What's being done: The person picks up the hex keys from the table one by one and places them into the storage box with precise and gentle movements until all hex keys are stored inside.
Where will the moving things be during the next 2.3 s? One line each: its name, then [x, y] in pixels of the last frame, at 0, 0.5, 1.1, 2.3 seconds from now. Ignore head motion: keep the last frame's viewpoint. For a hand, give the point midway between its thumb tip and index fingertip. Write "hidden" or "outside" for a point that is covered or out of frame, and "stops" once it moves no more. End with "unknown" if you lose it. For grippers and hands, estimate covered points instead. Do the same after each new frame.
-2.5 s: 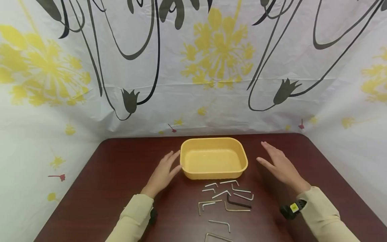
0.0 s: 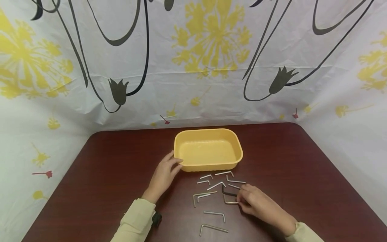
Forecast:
long brass-toned hex key: [233, 203] [234, 203] [235, 184] [221, 149]
right hand: [242, 202] [246, 202] [247, 184] [231, 149]

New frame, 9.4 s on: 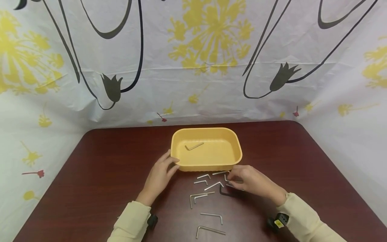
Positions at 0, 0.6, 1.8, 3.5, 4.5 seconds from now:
black hex key: [229, 195] [228, 195] [227, 193] [227, 175] [223, 158]
right hand: [233, 182] [233, 194] [234, 194] [237, 177] [232, 159]

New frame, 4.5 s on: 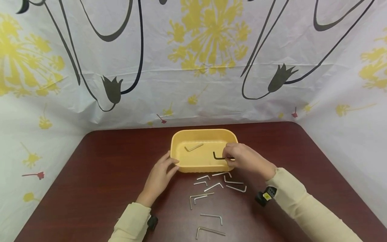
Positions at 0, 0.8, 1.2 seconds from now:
black hex key: [222, 159] [216, 148] [211, 144]
right hand: [231, 160] [223, 148] [219, 144]

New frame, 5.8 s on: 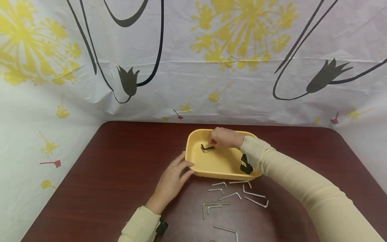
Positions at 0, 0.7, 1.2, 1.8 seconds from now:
right hand: [219, 142] [224, 142] [230, 146] [234, 157]

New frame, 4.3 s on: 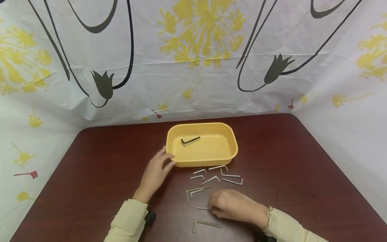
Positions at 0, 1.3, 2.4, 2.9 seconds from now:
medium silver hex key: [209, 209] [209, 205] [213, 167] [213, 152]
right hand: [216, 211] [217, 203] [223, 167] [222, 154]

